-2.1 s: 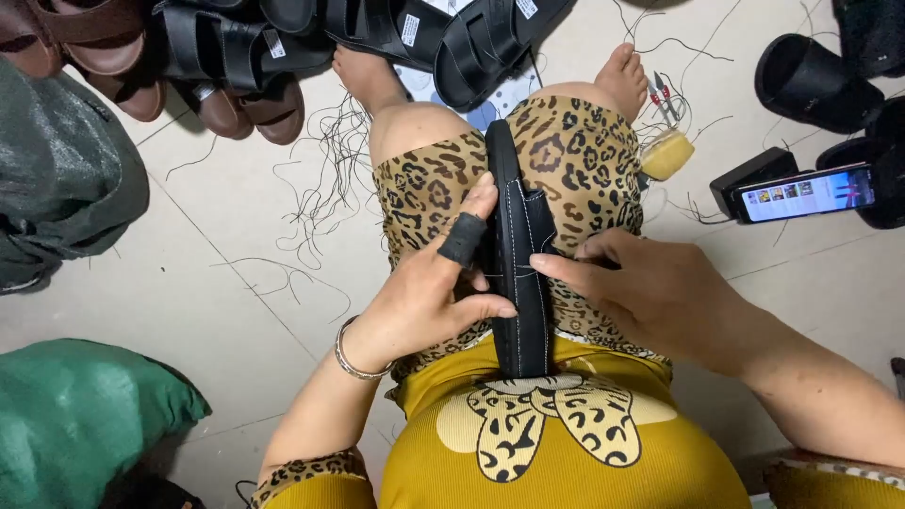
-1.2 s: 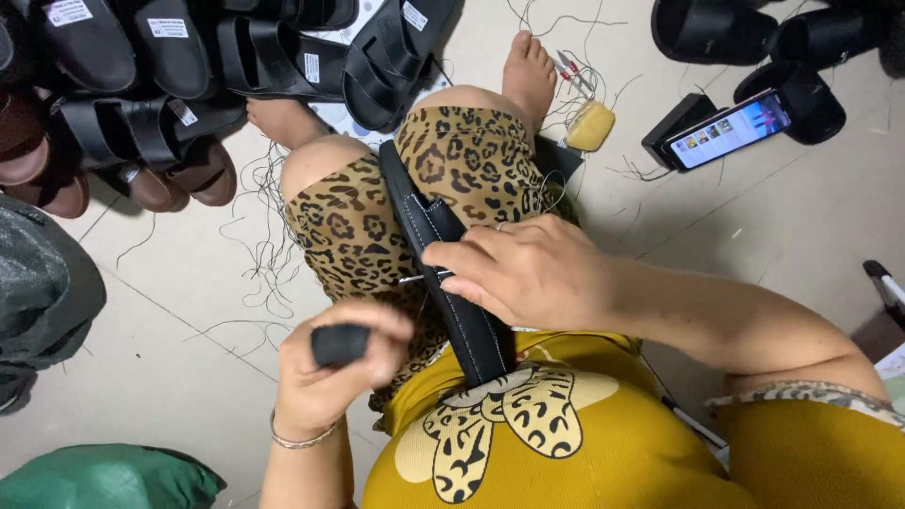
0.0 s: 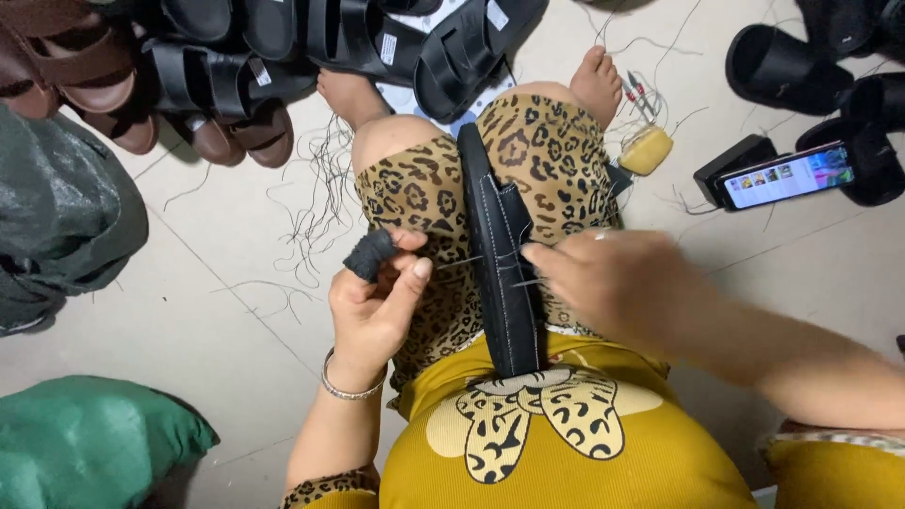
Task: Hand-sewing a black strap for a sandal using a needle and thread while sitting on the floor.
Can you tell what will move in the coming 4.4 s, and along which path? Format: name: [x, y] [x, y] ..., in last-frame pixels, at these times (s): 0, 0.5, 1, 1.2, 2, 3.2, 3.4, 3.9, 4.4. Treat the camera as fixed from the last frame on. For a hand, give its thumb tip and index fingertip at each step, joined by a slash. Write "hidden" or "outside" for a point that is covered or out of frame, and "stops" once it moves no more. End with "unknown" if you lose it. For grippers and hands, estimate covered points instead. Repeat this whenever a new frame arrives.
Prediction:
metal sewing awl: [534, 281] [751, 167] [676, 199] [647, 211] [533, 259] [715, 180] [691, 198] [514, 247] [510, 242]
sewing thread: [460, 263] [503, 253] [515, 277] [509, 264] [487, 268] [497, 262] [484, 261] [499, 259] [471, 252]
left hand: [423, 268]/[417, 243] [409, 270]/[395, 263] [481, 279]/[445, 287] [487, 310]/[453, 347] [493, 310]/[474, 190] [451, 257]/[443, 251] [420, 246]/[397, 215] [479, 273]/[466, 231] [455, 259]/[444, 224]
right hand: [556, 273]/[538, 246] [727, 129]/[737, 95] [546, 312]/[534, 305] [590, 227]/[587, 272] [575, 277]/[515, 253] [719, 244]/[694, 198] [715, 210]/[686, 186] [569, 266]/[518, 239] [511, 242]/[502, 209]

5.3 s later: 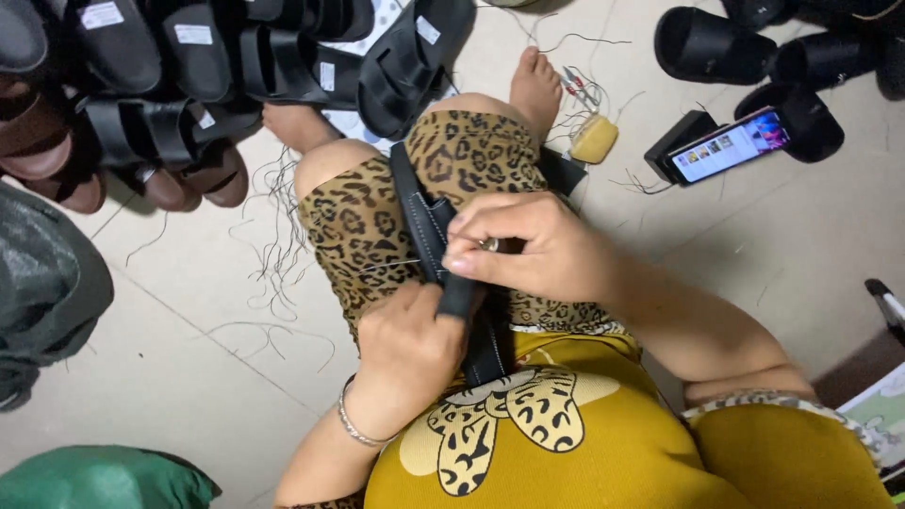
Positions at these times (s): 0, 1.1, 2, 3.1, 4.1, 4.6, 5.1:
black sandal with white stitching: [437, 254] [434, 243] [456, 262] [458, 265] [458, 260] [457, 260] [451, 261]
metal sewing awl: [495, 245] [428, 295] [509, 248] hidden [482, 255] [465, 257] [459, 253]
sewing thread: [410, 263] [406, 265] [410, 268] [467, 281] [448, 270] [429, 271] [407, 272]
left hand: [453, 300]/[446, 319] [366, 305]/[341, 255] [362, 274]/[339, 240] [436, 280]/[417, 264] [451, 313]/[416, 207] [467, 302]/[418, 206] [383, 332]/[384, 325]
right hand: [454, 269]/[453, 267] [433, 277]/[430, 271] [471, 257]/[465, 262] [504, 314]/[496, 310] [527, 269]/[468, 256] [518, 276]/[465, 242] [464, 257]/[456, 237]

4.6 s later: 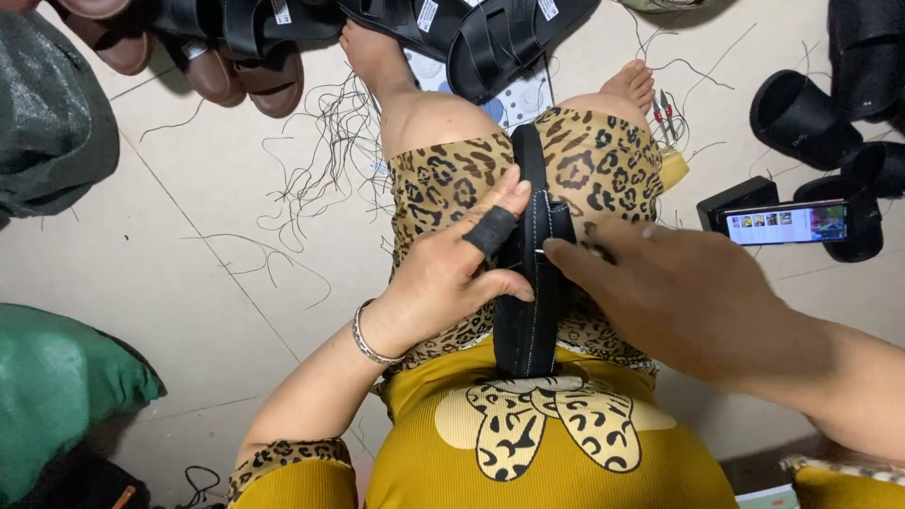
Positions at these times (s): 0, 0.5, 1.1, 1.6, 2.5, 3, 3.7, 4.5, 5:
metal sewing awl: [549, 253] [554, 249] [712, 246] [633, 249] [632, 253] [638, 280] hidden hidden [772, 223]
sewing thread: [521, 260] [510, 256] [519, 250] [521, 251] [515, 253] [567, 250] [568, 296] [583, 278] [554, 233]
left hand: [530, 298]/[524, 187] [463, 310]/[465, 303] [481, 251]/[479, 217] [492, 268]/[484, 233] [460, 262]/[456, 239] [565, 290]/[546, 315] [456, 275]/[453, 263] [424, 53]/[445, 7] [263, 100]/[260, 97]
right hand: [600, 289]/[556, 239] [558, 255]/[557, 232] [668, 273]/[664, 222] [613, 259]/[605, 275] [596, 292]/[606, 262] [600, 274]/[592, 281] [558, 220]/[546, 245] [590, 338]/[589, 336] [732, 203]/[722, 184]

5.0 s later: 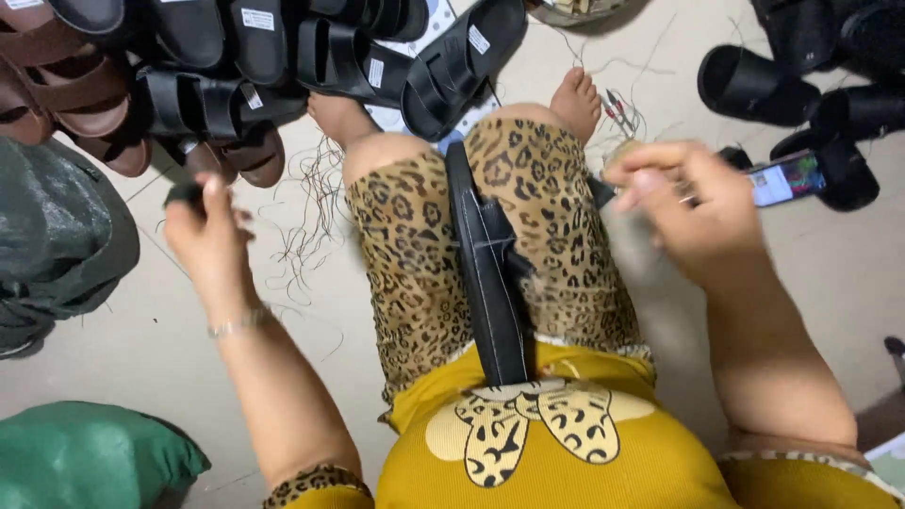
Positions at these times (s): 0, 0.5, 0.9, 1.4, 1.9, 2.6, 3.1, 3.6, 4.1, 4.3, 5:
black sandal with white stitching: [489, 266] [470, 253] [471, 252] [445, 288] [446, 264] [437, 272] [433, 275] [447, 259] [452, 254] stops
metal sewing awl: [684, 191] [510, 285] [517, 289] [528, 295] [518, 287] [486, 296] [493, 291] [501, 286] [442, 297] [467, 300] [531, 286]
sewing thread: [492, 243] [475, 267] [459, 288] [439, 316] [429, 318] [413, 320] [414, 299] [445, 303] stops
left hand: [217, 182]/[215, 180] [493, 328]/[441, 252] [498, 326]/[456, 282] [391, 310]/[346, 273] [468, 310]/[428, 224] [395, 365]/[400, 349] [384, 297]/[373, 267] [451, 304]/[428, 280] [459, 297]/[424, 268] [438, 304]/[434, 302] [460, 327]/[463, 326]
right hand: [643, 181]/[632, 165] [476, 289]/[486, 240] [487, 309]/[493, 279] [547, 305]/[516, 286] [534, 302]/[487, 283] [489, 296]/[475, 271] [749, 217]/[723, 172] [509, 298]/[472, 288] [464, 292]/[451, 280] [480, 298]/[467, 279] [507, 295]/[514, 303]

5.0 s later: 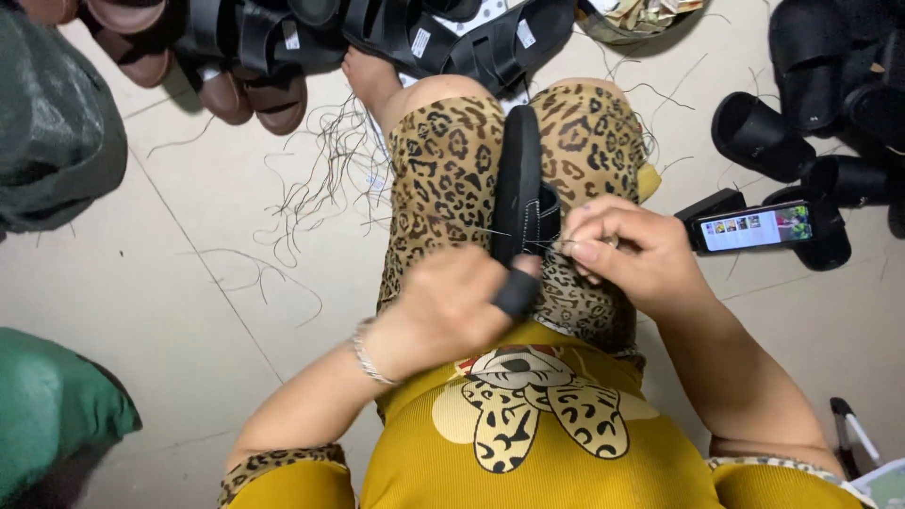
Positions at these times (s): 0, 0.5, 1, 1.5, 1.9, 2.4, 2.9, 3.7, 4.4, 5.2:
black sandal with white stitching: [522, 205] [496, 184] [524, 208] [524, 208] [524, 208] [527, 204] [526, 203] [537, 196] [511, 186] [500, 182]
metal sewing awl: [597, 243] [612, 227] [627, 210] [644, 192] [601, 238] [544, 232] [543, 230] [682, 269] [607, 220] [709, 212]
sewing thread: [520, 238] [498, 216] [560, 206] [543, 235] [498, 212] [504, 222] [509, 232] [534, 224] [507, 222] [508, 199]
left hand: [520, 267]/[525, 265] [390, 241]/[416, 228] [505, 223]/[535, 217] [381, 45]/[423, 65] [514, 239]/[502, 137] [520, 250]/[523, 148] [521, 243]/[507, 182] [453, 197]/[443, 172] [531, 255]/[531, 249] [435, 257]/[466, 262]
right hand: [571, 247]/[572, 260] [505, 245]/[506, 239] [604, 257]/[596, 210] [606, 195]/[612, 238] [592, 271]/[561, 228] [598, 280]/[556, 221] [546, 233]/[550, 211] [644, 281]/[638, 279] [563, 215]/[556, 215] [511, 243]/[509, 236]

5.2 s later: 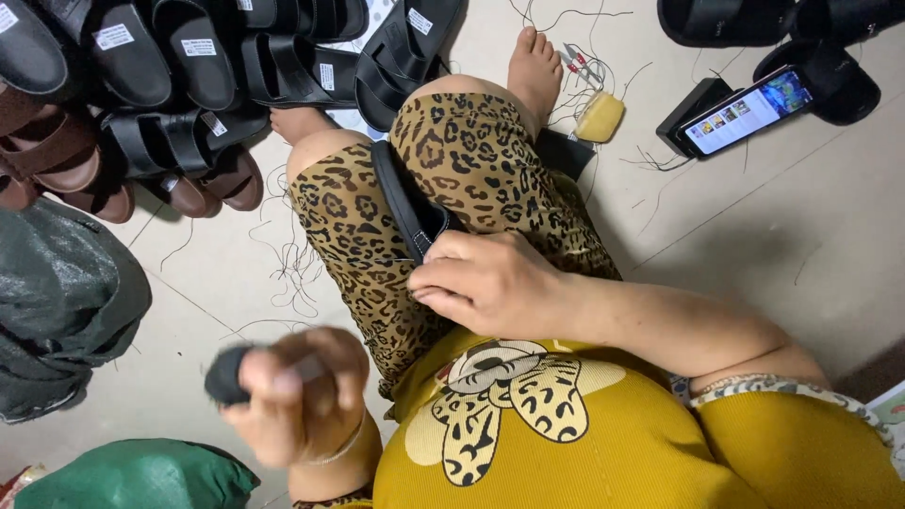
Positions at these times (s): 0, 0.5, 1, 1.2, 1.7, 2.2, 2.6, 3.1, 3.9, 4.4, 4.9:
black sandal with white stitching: [412, 219] [457, 231] [457, 231] [457, 231] [456, 228] [461, 226] [464, 222] [452, 220] [458, 237] stops
metal sewing awl: [611, 187] [680, 156] [602, 199] [574, 214] [511, 250] [480, 248] [476, 243] [473, 249] [545, 276] [673, 96] [534, 259]
sewing thread: [385, 262] [455, 262] [424, 271] [441, 259] [422, 261] [424, 262] [426, 262] [429, 263] [424, 262] [445, 262] [437, 264]
left hand: [275, 383]/[292, 387] [433, 331]/[453, 330] [287, 159]/[328, 138] [242, 150]/[285, 160] [453, 283]/[398, 182] [462, 283]/[419, 182] [468, 274]/[421, 180] [425, 285]/[410, 282] [397, 261]/[385, 239] [421, 293]/[424, 290] [385, 292]/[376, 268]
right hand: [424, 286]/[417, 282] [659, 125]/[637, 106] [512, 314]/[508, 340] [521, 216]/[531, 257] [536, 274]/[485, 253] [539, 267]/[482, 248] [542, 271]/[485, 234] [485, 256]/[466, 222] [510, 307]/[519, 320] [648, 73]/[641, 69] [519, 233]/[512, 235]

